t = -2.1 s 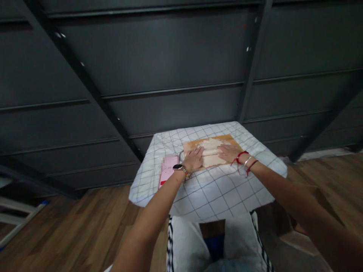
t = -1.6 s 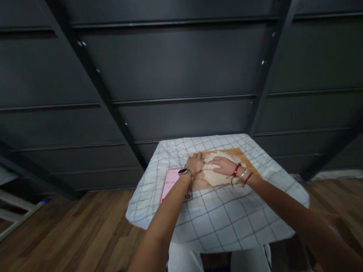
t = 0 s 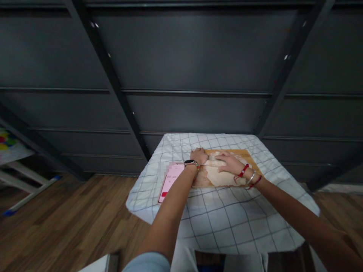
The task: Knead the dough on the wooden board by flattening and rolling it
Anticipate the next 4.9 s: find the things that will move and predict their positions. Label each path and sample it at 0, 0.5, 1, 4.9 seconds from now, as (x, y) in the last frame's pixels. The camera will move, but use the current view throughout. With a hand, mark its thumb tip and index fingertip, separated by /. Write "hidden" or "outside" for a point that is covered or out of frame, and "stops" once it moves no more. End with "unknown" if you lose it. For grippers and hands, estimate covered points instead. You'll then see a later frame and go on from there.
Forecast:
left hand: (205, 155)/(204, 152) (204, 150)/(202, 147) (203, 148)/(202, 146) unknown

